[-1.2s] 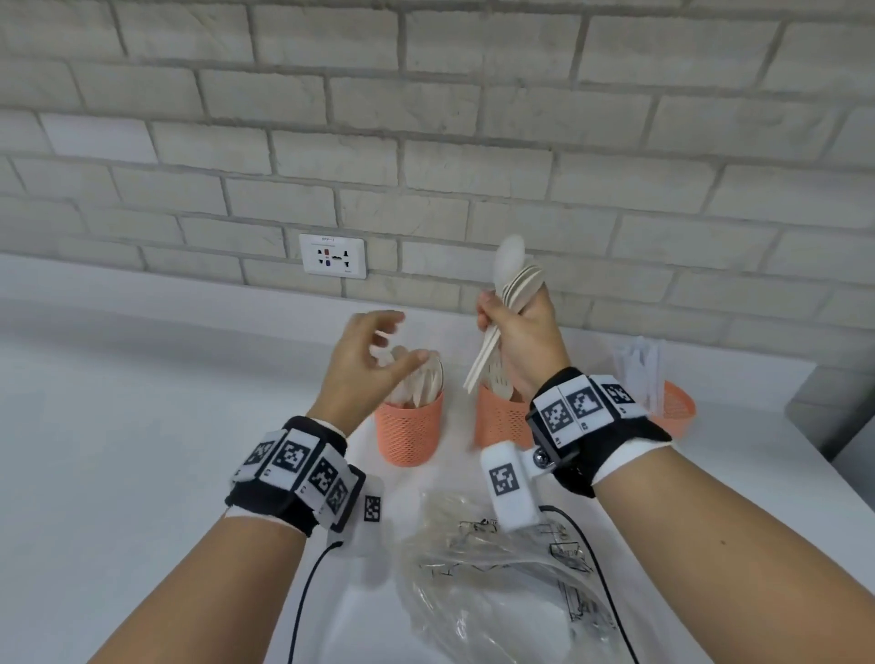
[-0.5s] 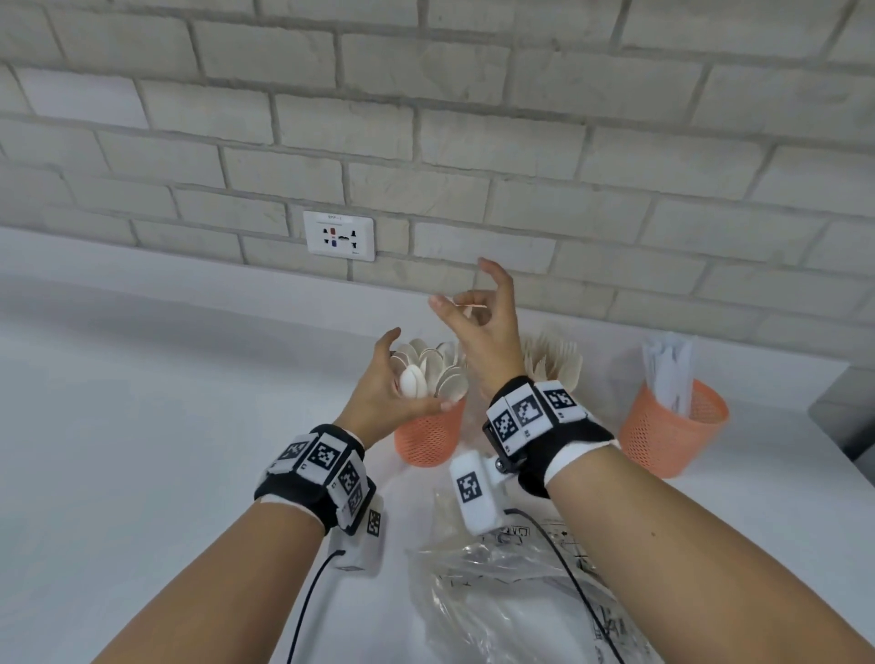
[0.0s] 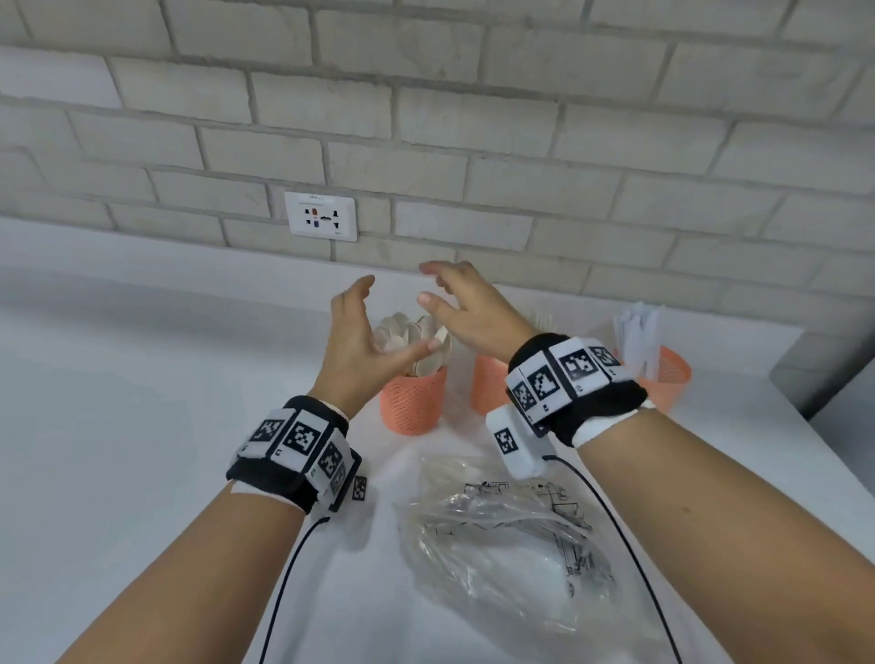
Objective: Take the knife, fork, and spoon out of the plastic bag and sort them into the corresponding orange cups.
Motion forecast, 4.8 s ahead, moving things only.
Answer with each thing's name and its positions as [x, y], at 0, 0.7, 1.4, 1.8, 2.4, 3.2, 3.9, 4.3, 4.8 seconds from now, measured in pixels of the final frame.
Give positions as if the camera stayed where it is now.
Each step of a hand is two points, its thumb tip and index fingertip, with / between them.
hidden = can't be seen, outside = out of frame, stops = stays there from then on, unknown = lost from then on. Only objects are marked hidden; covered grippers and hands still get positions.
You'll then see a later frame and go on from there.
clear plastic bag: [513, 555] [532, 529] [521, 505] [516, 542] [527, 537] stops
white plastic spoon: hidden hidden hidden [573, 421] [521, 400] [575, 356] [544, 344] [543, 350] [486, 331]
white plastic fork: hidden hidden hidden [596, 424] [544, 400] [587, 372] [553, 353] [551, 360] [569, 299]
white plastic knives: hidden hidden hidden [606, 487] [628, 489] [638, 424] [678, 327] hidden hidden
left hand: [439, 340]/[379, 281] [476, 506]/[510, 491] [431, 476]/[493, 460] [441, 515]/[470, 502] [566, 390]/[593, 423] [609, 365]/[624, 366] [566, 350]/[584, 355] [568, 353]/[588, 362] [503, 329]/[531, 337]
right hand: [421, 291]/[418, 269] [535, 519]/[524, 471] [529, 524]/[516, 518] [554, 473]/[545, 478] [579, 437]/[546, 471] [607, 404]/[591, 375] [674, 310]/[675, 303] [652, 297]/[679, 276] [581, 261]/[593, 249]

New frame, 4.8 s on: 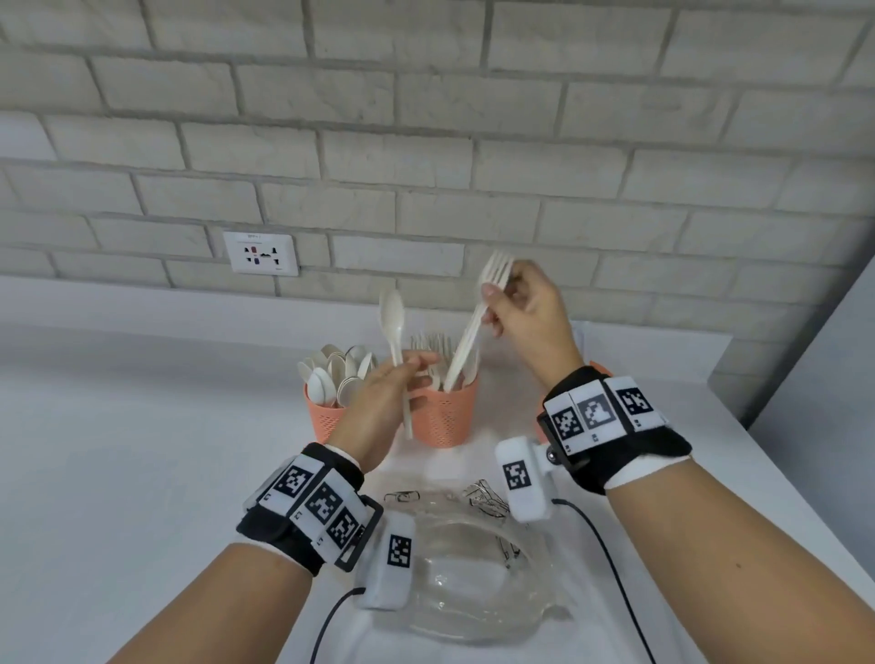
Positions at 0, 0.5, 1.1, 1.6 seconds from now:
white plastic spoon: [399, 359] [373, 348] [370, 325] hidden
left hand: [417, 356]/[444, 362] [387, 359]/[407, 371] [352, 408]/[295, 331] [366, 409]/[305, 346]
right hand: [484, 286]/[489, 275] [430, 329]/[428, 303] [398, 287]/[381, 263] [339, 355]/[345, 332]

